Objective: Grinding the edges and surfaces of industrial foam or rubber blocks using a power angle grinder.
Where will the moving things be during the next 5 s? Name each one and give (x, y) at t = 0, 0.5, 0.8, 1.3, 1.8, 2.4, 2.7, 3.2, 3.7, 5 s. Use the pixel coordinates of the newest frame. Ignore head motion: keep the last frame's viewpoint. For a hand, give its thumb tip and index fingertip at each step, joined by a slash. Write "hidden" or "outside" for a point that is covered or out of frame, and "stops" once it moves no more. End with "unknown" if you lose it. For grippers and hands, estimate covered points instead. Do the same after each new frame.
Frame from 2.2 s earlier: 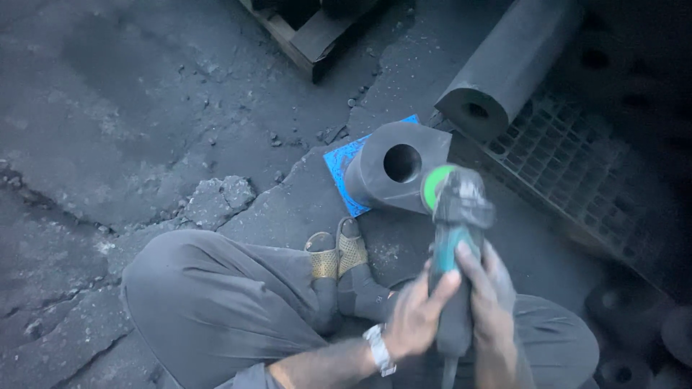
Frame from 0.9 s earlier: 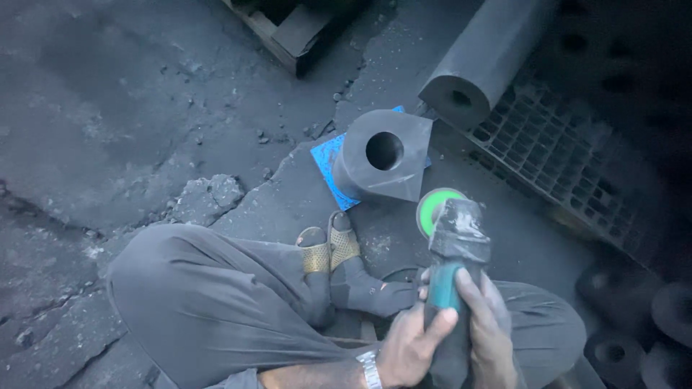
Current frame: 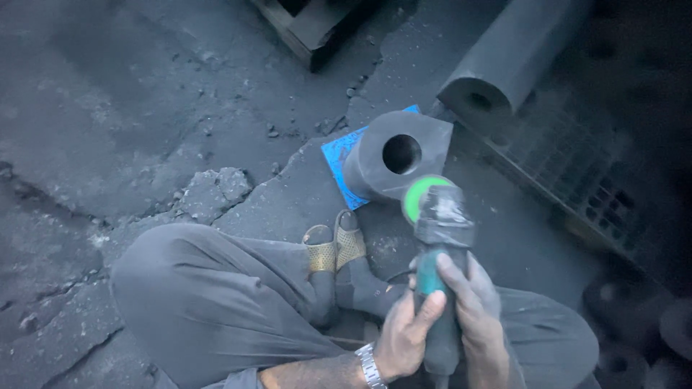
teal angle grinder with green disc: (441, 266) (442, 264) (440, 266) (448, 257) (509, 290) (456, 261) (444, 262) (432, 260) (428, 264) (425, 255)
dark grey D-shaped block with hole: (397, 162) (397, 162) (397, 162) (397, 162) (404, 175) (393, 158) stops
left hand: (438, 297)/(445, 289) (439, 295)/(445, 288) (441, 296)/(451, 287) (449, 291)/(453, 276) (430, 225)/(407, 178) (427, 285)/(416, 279) (438, 292)/(442, 283) (430, 292)/(433, 273) (428, 298)/(427, 273) (422, 287)/(434, 280)
right hand: (451, 261)/(433, 261) (443, 259)/(426, 258) (447, 256)/(434, 255) (451, 254)/(435, 252) (528, 284)/(500, 265) (464, 254)/(447, 245) (445, 252)/(430, 252) (436, 250)/(419, 254) (432, 257)/(417, 259) (428, 244)/(415, 246)

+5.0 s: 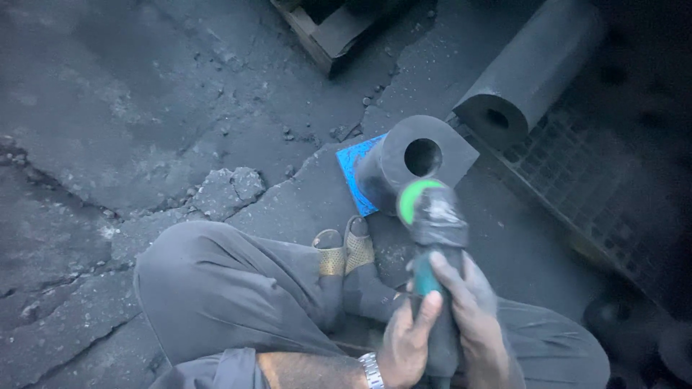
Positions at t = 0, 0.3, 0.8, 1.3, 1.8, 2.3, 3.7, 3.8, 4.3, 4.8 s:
teal angle grinder with green disc: (438, 267) (449, 273) (440, 263) (434, 252) (432, 258) (436, 272) (442, 281) (437, 272) (442, 272) (447, 271)
left hand: (436, 299)/(445, 292) (439, 302)/(445, 294) (436, 294)/(446, 289) (434, 286)/(445, 281) (435, 291)/(440, 275) (436, 306)/(444, 288) (443, 314)/(444, 292) (436, 308)/(438, 288) (432, 303)/(434, 285) (438, 302)/(443, 296)
right hand: (442, 256)/(428, 257) (449, 260)/(432, 265) (444, 252)/(428, 256) (441, 244)/(428, 244) (439, 250)/(428, 250) (439, 267)/(430, 267) (448, 273)/(433, 272) (441, 270)/(427, 270) (440, 265)/(427, 265) (450, 262)/(433, 265)

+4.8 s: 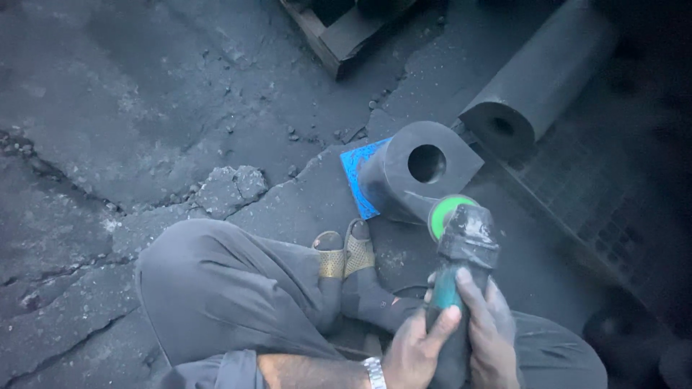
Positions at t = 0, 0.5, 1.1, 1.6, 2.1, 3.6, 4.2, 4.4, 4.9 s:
teal angle grinder with green disc: (456, 281) (455, 275) (493, 299) (497, 272) (489, 280) (469, 291) (463, 289) (464, 286) (451, 274)
left hand: (448, 311)/(451, 306) (450, 309)/(458, 305) (491, 339)/(477, 330) (498, 310)/(485, 292) (487, 323)/(484, 311) (470, 331)/(472, 312) (455, 323)/(462, 308) (463, 325)/(464, 308) (451, 316)/(462, 302)
right hand: (460, 272)/(442, 274) (462, 266)/(443, 269) (513, 294)/(490, 284) (503, 264)/(483, 264) (487, 278)/(475, 271) (468, 282)/(459, 280) (458, 284)/(449, 280) (470, 278)/(456, 277) (454, 271)/(446, 270)

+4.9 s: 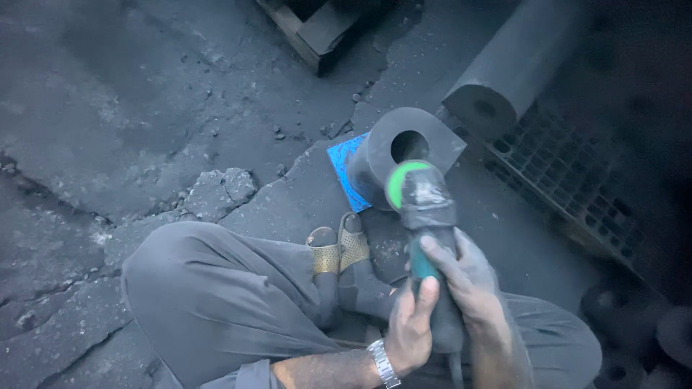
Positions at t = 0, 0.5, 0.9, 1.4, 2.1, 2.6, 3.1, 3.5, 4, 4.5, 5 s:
teal angle grinder with green disc: (431, 245) (433, 245) (462, 263) (447, 254) (436, 241) (487, 272) (475, 249) (475, 250) (452, 258) (439, 243) (427, 236)
left hand: (432, 284)/(445, 272) (431, 282)/(445, 278) (461, 300)/(461, 283) (434, 288)/(445, 280) (434, 276)/(447, 266) (483, 307)/(473, 293) (481, 296)/(477, 279) (480, 298)/(478, 282) (467, 298)/(468, 273) (447, 286)/(450, 260) (431, 276)/(436, 253)
right hand: (434, 242)/(428, 243) (431, 244)/(426, 244) (470, 255)/(454, 256) (440, 248)/(432, 246) (437, 232)/(430, 233) (499, 261)/(480, 258) (472, 245)/(463, 243) (468, 248)/(463, 243) (451, 255)/(455, 246) (433, 247)/(436, 236) (419, 239)/(420, 230)

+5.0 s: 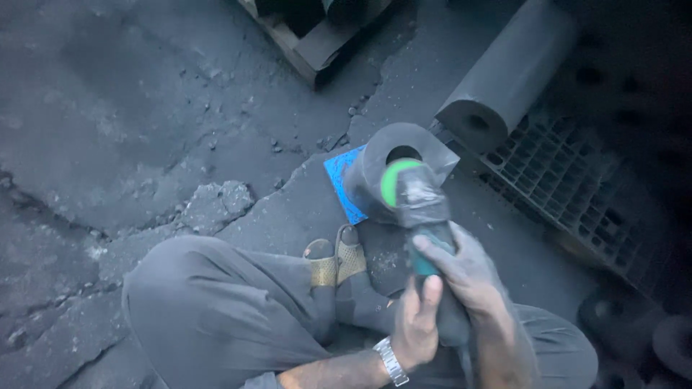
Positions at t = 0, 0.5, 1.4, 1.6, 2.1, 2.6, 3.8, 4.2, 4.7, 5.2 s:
teal angle grinder with green disc: (428, 240) (422, 228) (434, 238) (409, 211) (440, 248) (441, 253) (507, 304) (510, 309) (501, 309) (500, 309)
dark grey D-shaped block with hole: (397, 171) (397, 171) (397, 171) (397, 171) (397, 171) (397, 171) (413, 171) (420, 172) (423, 179) (421, 179)
left hand: (433, 280)/(437, 257) (423, 267)/(432, 247) (434, 276)/(437, 266) (406, 249)/(422, 235) (439, 286)/(446, 272) (443, 292)/(453, 277) (480, 187)/(480, 144) (455, 152)/(454, 109) (481, 203)/(476, 153) (471, 200)/(469, 155)
right hand: (420, 244)/(422, 234) (412, 235)/(417, 222) (428, 234)/(425, 232) (403, 212)/(400, 210) (439, 244)/(432, 243) (439, 251)/(437, 249) (533, 294)/(501, 288) (533, 306)/(499, 295) (522, 306)/(490, 297) (518, 306)/(489, 298)

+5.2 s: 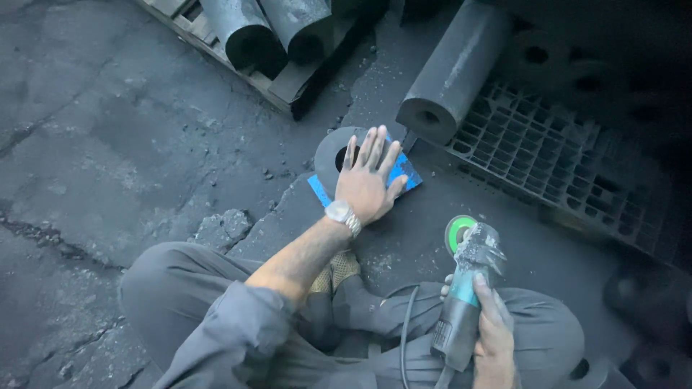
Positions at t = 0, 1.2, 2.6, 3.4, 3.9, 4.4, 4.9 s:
teal angle grinder with green disc: (467, 285) (463, 291) (387, 227) (414, 224) (415, 221) (414, 229) (433, 243)
left hand: (404, 183)/(393, 145) (383, 230)/(370, 193) (395, 275)/(407, 273) (405, 270)/(411, 282) (406, 268)/(409, 278) (410, 277)/(415, 282) (427, 299)/(425, 296)
right hand: (481, 278)/(458, 277) (475, 280)/(456, 278) (381, 225)/(387, 223) (401, 216)/(406, 216) (399, 216)/(403, 216) (400, 227)/(404, 223) (426, 245)/(425, 238)

